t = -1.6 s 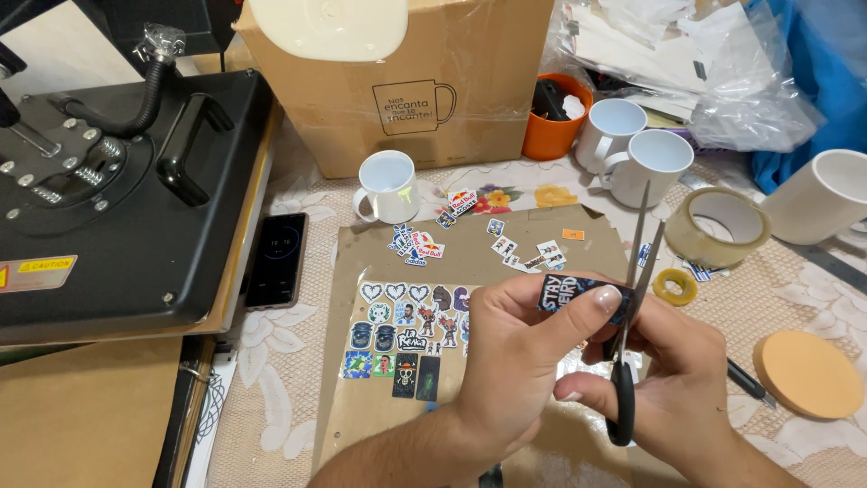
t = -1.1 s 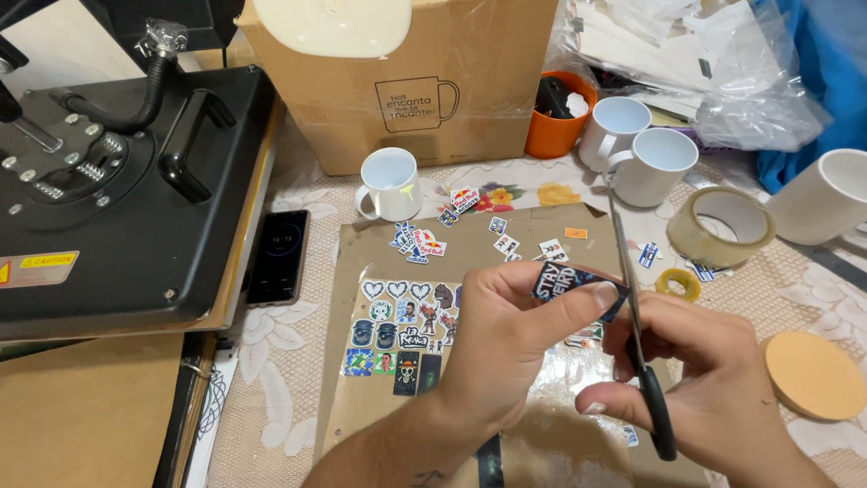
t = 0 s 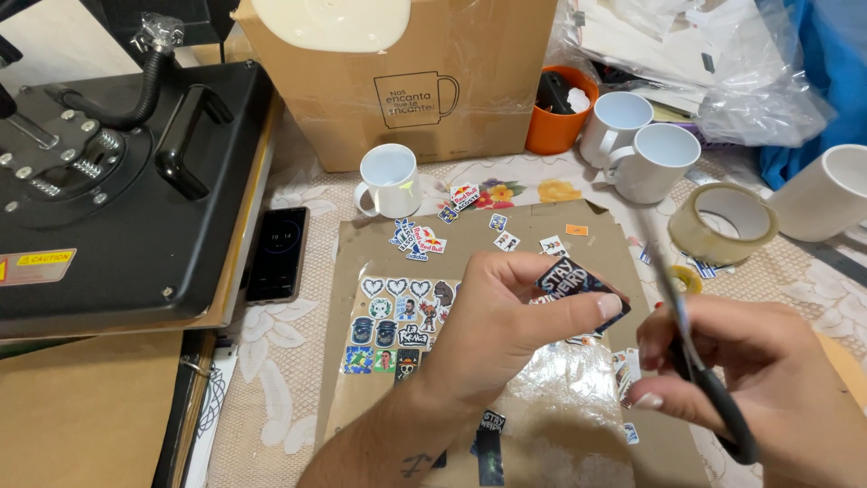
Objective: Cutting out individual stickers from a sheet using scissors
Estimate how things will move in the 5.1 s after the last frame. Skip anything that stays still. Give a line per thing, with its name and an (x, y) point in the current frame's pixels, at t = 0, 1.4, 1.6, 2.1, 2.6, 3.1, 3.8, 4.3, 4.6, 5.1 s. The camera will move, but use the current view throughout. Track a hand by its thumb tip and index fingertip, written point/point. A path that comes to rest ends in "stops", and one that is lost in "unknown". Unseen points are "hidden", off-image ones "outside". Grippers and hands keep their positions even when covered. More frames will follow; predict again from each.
black-handled scissors: (685, 346) (636, 336) (635, 336) (634, 334) (688, 310) (725, 295) (854, 288) (787, 325) (761, 312) (633, 349)
dark Stay Weird sticker: (583, 291) (605, 317) (607, 316) (604, 314) (662, 414) (675, 445) (647, 369) (624, 333) (630, 325) (602, 317)
left hand: (619, 304)/(607, 313) (600, 292)/(604, 292) (604, 291)/(610, 287) (603, 288)/(608, 286) (651, 403)/(639, 394) (666, 440)/(661, 422) (643, 360)/(639, 361) (622, 315)/(611, 316) (652, 331)/(641, 324) (600, 301)/(610, 296)
right hand: (634, 391)/(660, 363) (579, 382)/(591, 331) (580, 384)/(587, 299) (576, 383)/(589, 301) (646, 341)/(666, 332) (681, 320)/(704, 302) (770, 322)/(785, 295) (676, 353)/(717, 344) (664, 326)/(707, 334) (574, 361)/(597, 369)

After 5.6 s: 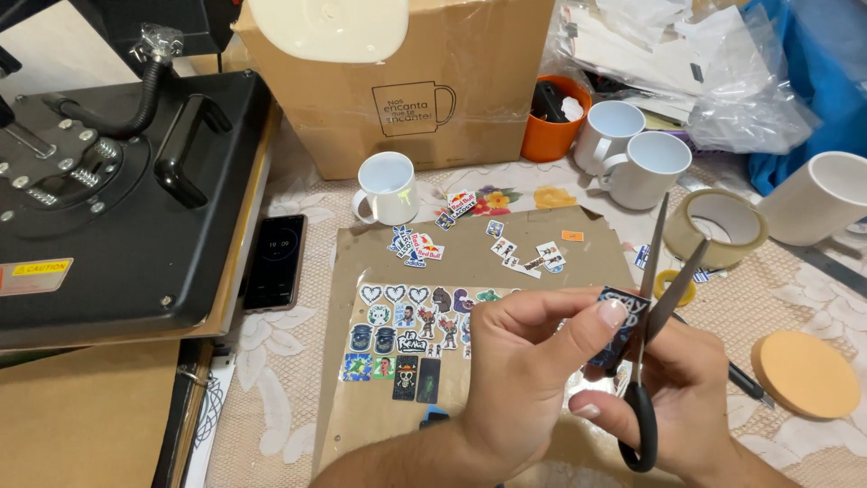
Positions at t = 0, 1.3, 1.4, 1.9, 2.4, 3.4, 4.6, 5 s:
dark Stay Weird sticker: (616, 329) (585, 313) (588, 312) (617, 320) (621, 325) (595, 314) (581, 294) (589, 297)
left hand: (612, 310)/(621, 303) (596, 294)/(591, 299) (600, 291)/(596, 299) (616, 300)/(630, 318) (620, 305)/(636, 313) (606, 299)/(604, 298) (605, 295)/(612, 289) (611, 298)/(618, 292)
right hand: (580, 403)/(597, 366) (574, 405)/(613, 376) (578, 402)/(619, 381) (579, 402)/(595, 357) (576, 403)/(584, 334) (594, 423)/(637, 390) (582, 366)/(609, 377) (582, 357)/(606, 367)

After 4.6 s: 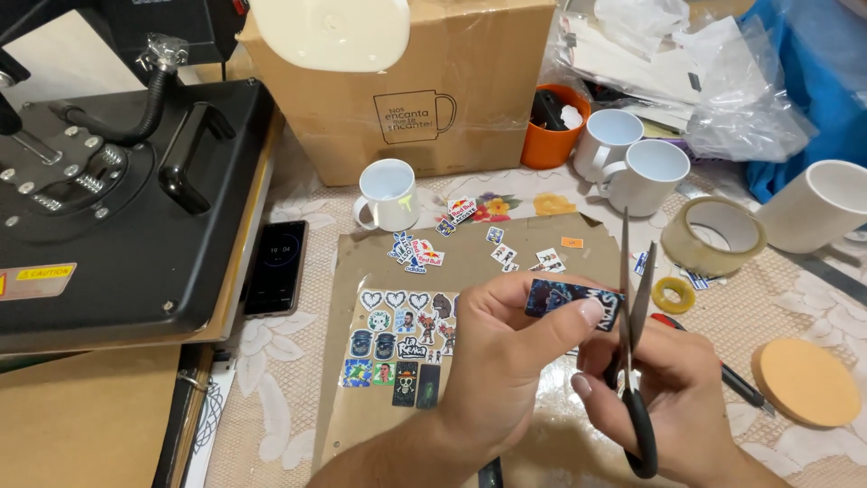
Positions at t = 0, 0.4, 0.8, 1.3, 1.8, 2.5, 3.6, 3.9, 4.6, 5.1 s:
black-handled scissors: (627, 363) (628, 356) (629, 355) (638, 357) (646, 363) (656, 376) (630, 361) (636, 358) (706, 349) (642, 361)
dark Stay Weird sticker: (573, 304) (581, 307) (586, 308) (574, 300) (580, 308) (577, 312) (602, 326) (613, 332) (594, 302) (597, 323)
left hand: (596, 305)/(603, 300) (603, 308)/(609, 302) (606, 307)/(612, 298) (597, 309)/(605, 294) (603, 317)/(610, 302) (600, 332)/(596, 326) (599, 305)/(607, 299) (606, 311)/(611, 307) (593, 302)/(585, 303) (594, 303)/(598, 301)
right hand: (576, 375)/(602, 385) (576, 366)/(600, 376) (579, 362)/(603, 372) (603, 385)/(620, 391) (609, 390)/(633, 399) (620, 400)/(652, 414) (576, 371)/(594, 371) (595, 368)/(597, 360) (628, 356)/(653, 356) (590, 372)/(619, 376)

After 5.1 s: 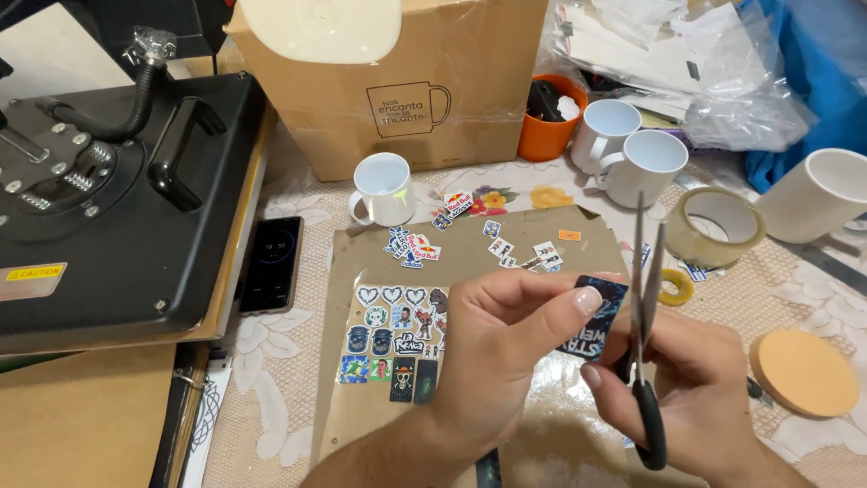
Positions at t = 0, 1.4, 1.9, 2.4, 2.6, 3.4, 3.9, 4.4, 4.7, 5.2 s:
black-handled scissors: (638, 355) (629, 349) (634, 351) (637, 357) (637, 357) (748, 361) (647, 440) (641, 362) (631, 302) (671, 309)
dark Stay Weird sticker: (592, 319) (596, 322) (575, 313) (574, 306) (574, 302) (501, 382) (465, 426) (433, 465) stops
left hand: (589, 298)/(593, 296) (596, 301)/(598, 301) (584, 295)/(576, 295) (585, 291)/(575, 293) (585, 289)/(574, 290) (497, 381)/(497, 374) (519, 453)/(508, 370) (560, 276)/(564, 269) (424, 250)/(453, 245) (504, 323)/(509, 316)
right hand: (586, 367)/(616, 371) (590, 360)/(591, 348) (599, 376)/(617, 378) (608, 385)/(623, 387) (611, 387)/(621, 387) (650, 363)/(694, 354) outside (771, 466)/(635, 422) (604, 331)/(644, 291) (677, 297)/(686, 269)

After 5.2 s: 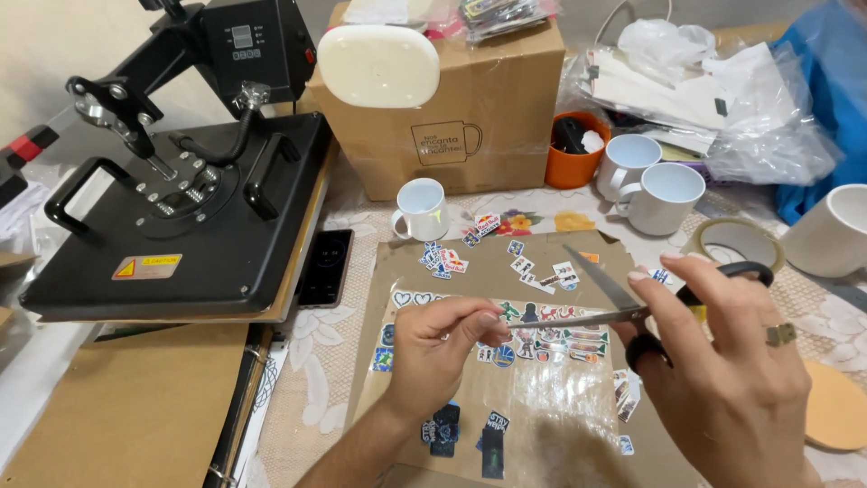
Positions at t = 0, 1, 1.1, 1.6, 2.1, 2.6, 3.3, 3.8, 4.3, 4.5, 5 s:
black-handled scissors: (631, 313) (610, 320) (582, 351) (553, 366) (560, 386) (627, 296) (579, 320) (581, 317) (581, 317) (581, 319) (580, 324)
dark Stay Weird sticker: (496, 424) (508, 413) (527, 401) (530, 368) (499, 333) (559, 295) (549, 296) (553, 297) (553, 295) (548, 295) (536, 292)
black sticker with green figure: (492, 454) (513, 437) (539, 414) (531, 440) (523, 465) stops
left hand: (499, 318)/(505, 314) (512, 415)/(510, 403) (520, 391)/(517, 383) (516, 347)/(513, 335) (491, 315)/(482, 303) (560, 282)/(554, 259) (556, 276)/(561, 280) (559, 279)/(569, 279) (557, 278)/(565, 280) (555, 276)/(559, 280) (547, 280)/(542, 281)
right hand: (638, 304)/(642, 281) (585, 366)/(606, 330) (567, 398)/(587, 370) (554, 387)/(566, 391) (550, 433)/(569, 412) (571, 312)/(607, 316) (531, 362)/(548, 320) (527, 359)/(549, 314) (528, 360)/(550, 310) (527, 362)/(549, 309) (523, 364)/(568, 352)

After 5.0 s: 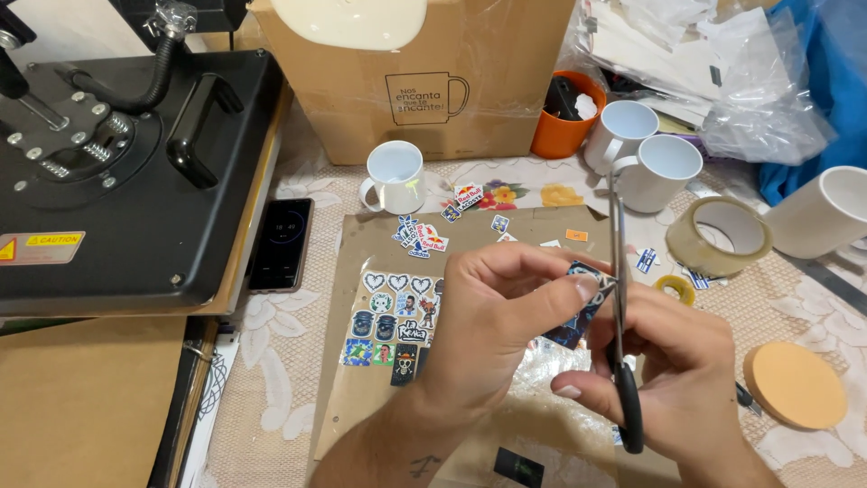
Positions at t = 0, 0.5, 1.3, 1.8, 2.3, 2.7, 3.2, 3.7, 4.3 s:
black-handled scissors: (620, 336) (644, 359) (749, 325) (626, 333) (627, 328) (625, 327) (627, 332) (656, 338) (715, 301)
dark Stay Weird sticker: (580, 304) (572, 318) (622, 308) (578, 283) (580, 284) (579, 281) (573, 282) (575, 291) (624, 297)
left hand: (587, 285)/(582, 287) (591, 304)/(585, 303) (646, 314)/(647, 305) (602, 281)/(594, 311) (604, 283)/(612, 283) (603, 279)/(610, 285) (601, 285)/(607, 273) (602, 299)/(609, 285) (614, 289)/(616, 286)
right hand: (554, 387)/(600, 367) (585, 421)/(637, 395) (659, 330)/(699, 341) (573, 347)/(596, 355) (577, 342)/(599, 348) (573, 339)/(596, 345) (581, 347)/(603, 357) (601, 364)/(626, 364) (634, 324)/(672, 328)

